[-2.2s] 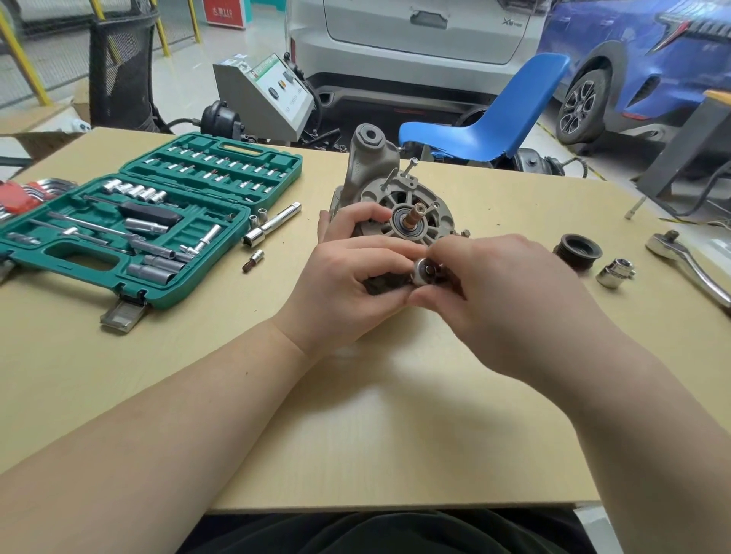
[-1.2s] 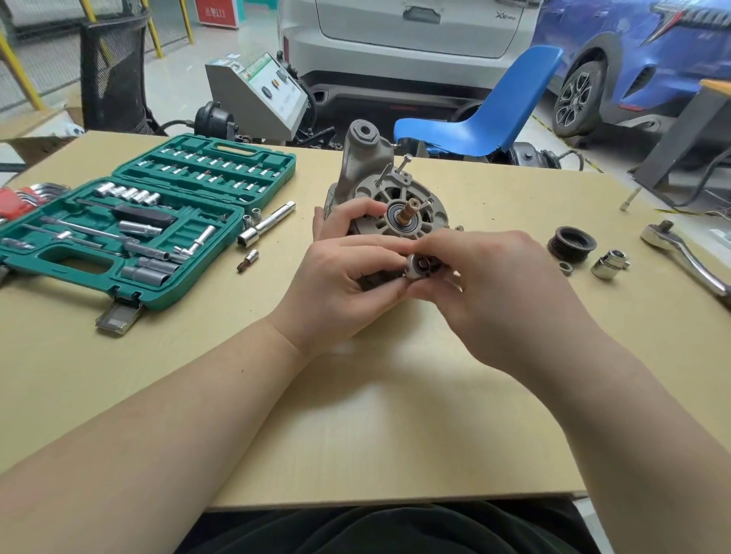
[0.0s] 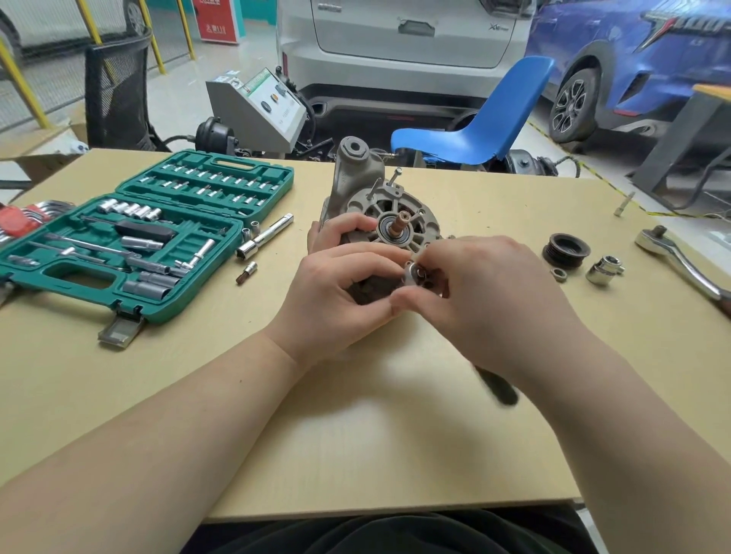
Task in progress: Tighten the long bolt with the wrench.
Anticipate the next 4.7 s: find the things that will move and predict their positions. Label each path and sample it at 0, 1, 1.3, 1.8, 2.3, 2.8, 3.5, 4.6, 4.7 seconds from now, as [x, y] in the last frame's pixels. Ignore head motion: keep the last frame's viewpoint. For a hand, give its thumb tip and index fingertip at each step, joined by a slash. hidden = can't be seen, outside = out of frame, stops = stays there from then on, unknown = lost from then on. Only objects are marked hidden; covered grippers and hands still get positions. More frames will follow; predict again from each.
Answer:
small ratchet wrench with dark green handle: [457, 331] [413, 276] [459, 329] [413, 275] [409, 276] [446, 348] [448, 345] [460, 326] [396, 285]
left hand: [404, 291]/[395, 276] [401, 289]/[398, 279] [402, 289]/[397, 274] [402, 290]/[396, 278] [400, 289]/[401, 276] [403, 291]/[398, 280] [400, 290]/[391, 282] [410, 296]/[366, 186] [407, 298]/[363, 186]
right hand: [396, 282]/[421, 278] [398, 287]/[420, 281] [400, 281]/[424, 278] [393, 286]/[413, 276] [398, 289]/[418, 279] [419, 276]/[406, 302] [401, 273]/[399, 299] [397, 270]/[407, 281] [396, 271]/[404, 279]

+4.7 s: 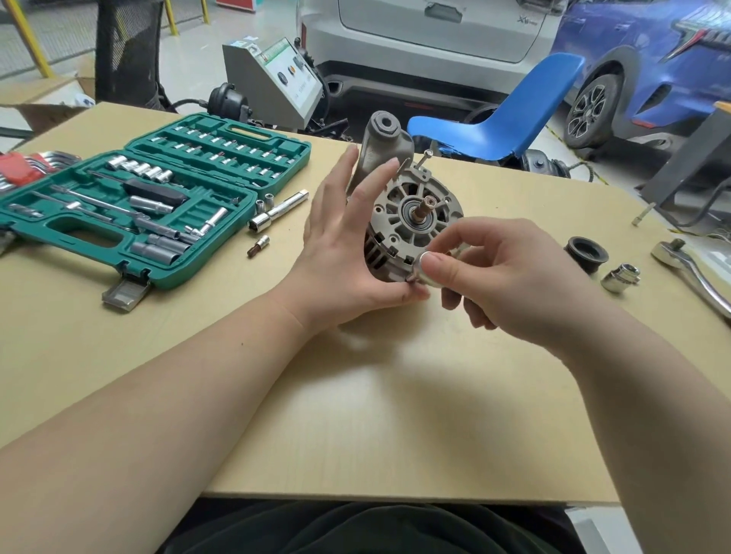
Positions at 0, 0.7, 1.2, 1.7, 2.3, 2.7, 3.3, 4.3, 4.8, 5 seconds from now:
small ratchet wrench with dark green handle: [421, 272] [470, 335] [477, 327] [428, 267] [425, 270] [420, 270] [470, 341] [430, 267] [430, 266] [453, 347]
left hand: [428, 286]/[394, 165] [427, 278]/[403, 180] [428, 281]/[399, 182] [424, 280]/[398, 181] [429, 280]/[396, 176] [421, 280]/[395, 178] [422, 278]/[395, 177] [415, 277]/[408, 276] [415, 277]/[408, 275] [419, 278]/[403, 272]
right hand: [423, 256]/[429, 266] [422, 256]/[437, 276] [431, 252]/[436, 272] [430, 248]/[426, 262] [428, 253]/[422, 269] [424, 255]/[407, 256] [417, 258]/[427, 265] [424, 278]/[423, 270] [424, 271]/[420, 261] [408, 273]/[442, 276]

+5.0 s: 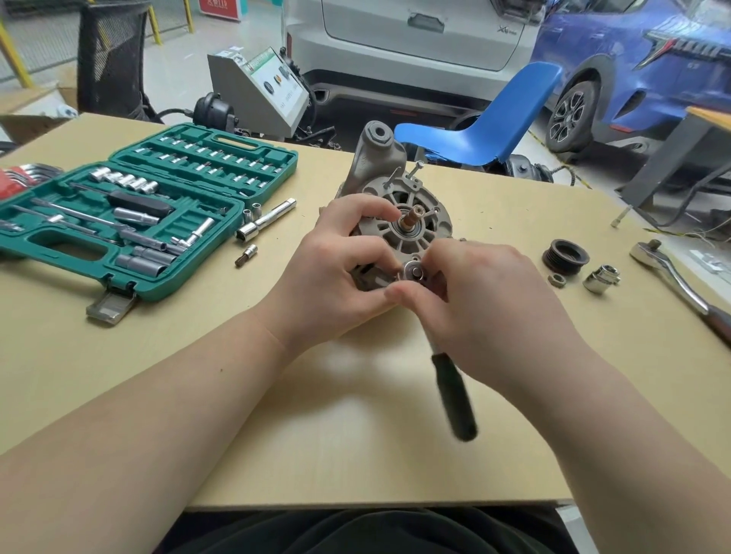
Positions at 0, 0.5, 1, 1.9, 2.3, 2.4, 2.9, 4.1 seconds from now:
small ratchet wrench with dark green handle: [440, 352] [416, 272] [413, 269] [408, 267] [406, 273] [408, 272] [405, 269] [400, 271]
right hand: [394, 280]/[428, 282] [402, 281]/[412, 272] [409, 278]/[400, 261] [389, 276]/[426, 282] [396, 282]/[410, 277] [398, 280]/[402, 273] [392, 275]/[406, 275] [385, 277]/[413, 279]

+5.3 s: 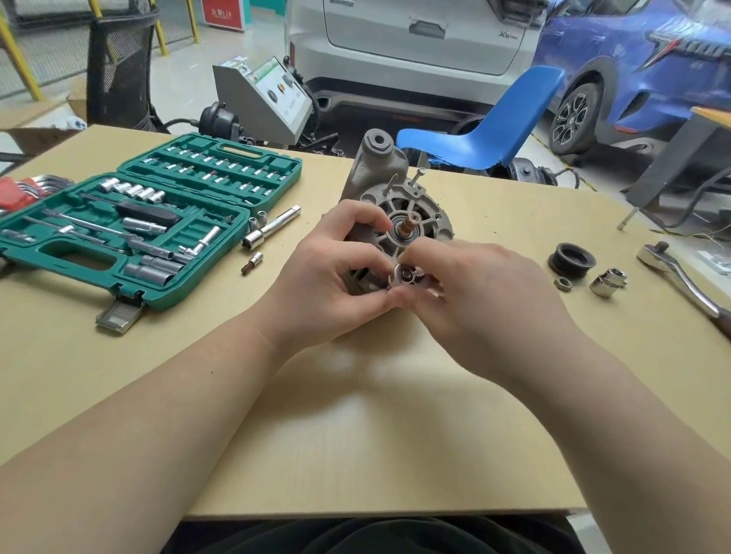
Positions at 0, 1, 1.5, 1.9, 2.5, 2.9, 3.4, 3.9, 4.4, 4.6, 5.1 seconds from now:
small ratchet wrench with dark green handle: [407, 275] [414, 272] [407, 275] [407, 281] [398, 280] [408, 363] [429, 362] [398, 277] [391, 280] [398, 281] [401, 276]
left hand: [395, 289]/[385, 284] [402, 284]/[389, 280] [396, 291]/[389, 280] [400, 289]/[396, 235] [392, 288]/[395, 254] [388, 291]/[390, 255] [390, 286]/[391, 253] [392, 286]/[398, 251] [394, 290]/[385, 264] [387, 287]/[389, 253] [396, 288]/[395, 252]
right hand: [391, 287]/[406, 277] [394, 275]/[425, 281] [399, 284]/[395, 268] [394, 291]/[397, 271] [397, 298]/[396, 273] [374, 307]/[410, 297] [388, 299]/[417, 294] [396, 294]/[388, 266] [398, 289]/[375, 269] [384, 296]/[399, 282] [400, 285]/[394, 269]

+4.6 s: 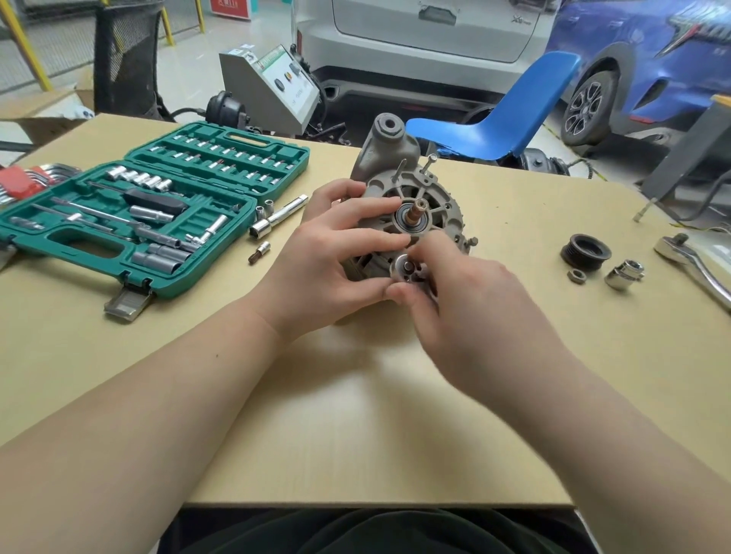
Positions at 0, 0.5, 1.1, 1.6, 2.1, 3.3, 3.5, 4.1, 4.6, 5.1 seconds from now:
right hand: [394, 285]/[409, 271] [411, 274]/[404, 258] [411, 274]/[390, 256] [401, 280]/[406, 262] [393, 290]/[408, 272] [395, 294]/[407, 274] [409, 281]/[376, 255] [411, 273]/[370, 246] [412, 278]/[385, 241] [425, 278]/[401, 242]

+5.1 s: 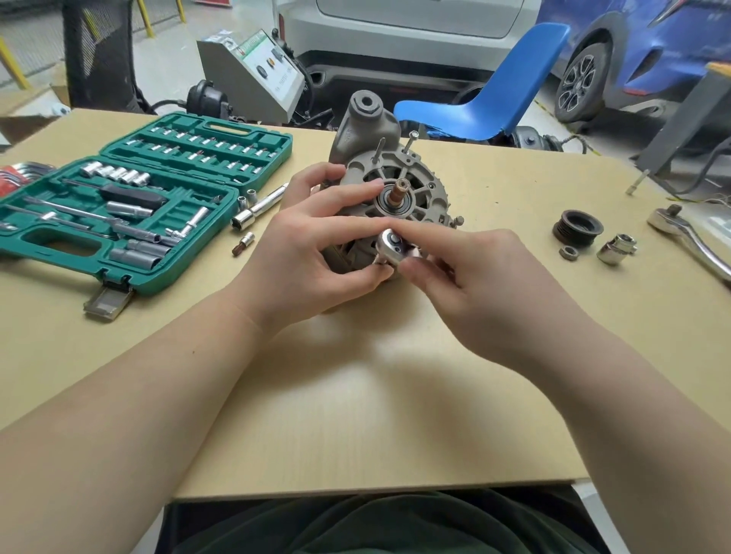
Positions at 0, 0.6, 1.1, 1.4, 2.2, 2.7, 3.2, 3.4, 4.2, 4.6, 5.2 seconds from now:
small ratchet wrench with dark green handle: [399, 249] [394, 258] [385, 259] [437, 309] [424, 324] [442, 302] [382, 253] [431, 309] [407, 318] [466, 311] [439, 254]
gray metal alternator: [388, 190] [388, 191] [388, 192] [389, 191] [389, 192] [388, 191] [388, 191] [393, 193] [394, 193] [406, 195] [411, 194]
left hand: [382, 261]/[387, 220] [384, 260]/[383, 221] [384, 259]/[382, 223] [386, 260]/[381, 225] [381, 259]/[379, 223] [379, 261]/[381, 223] [379, 261]/[382, 223] [380, 265]/[383, 223] [365, 271]/[402, 148] [409, 279]/[409, 182] [434, 273]/[412, 191]
right hand: [408, 260]/[381, 224] [398, 273]/[380, 237] [379, 238]/[403, 289] [388, 246]/[405, 307] [385, 251]/[387, 310] [385, 244]/[408, 298] [378, 233]/[417, 282] [383, 248]/[392, 302] [366, 247]/[368, 299] [419, 249]/[419, 287] [434, 239]/[448, 265]

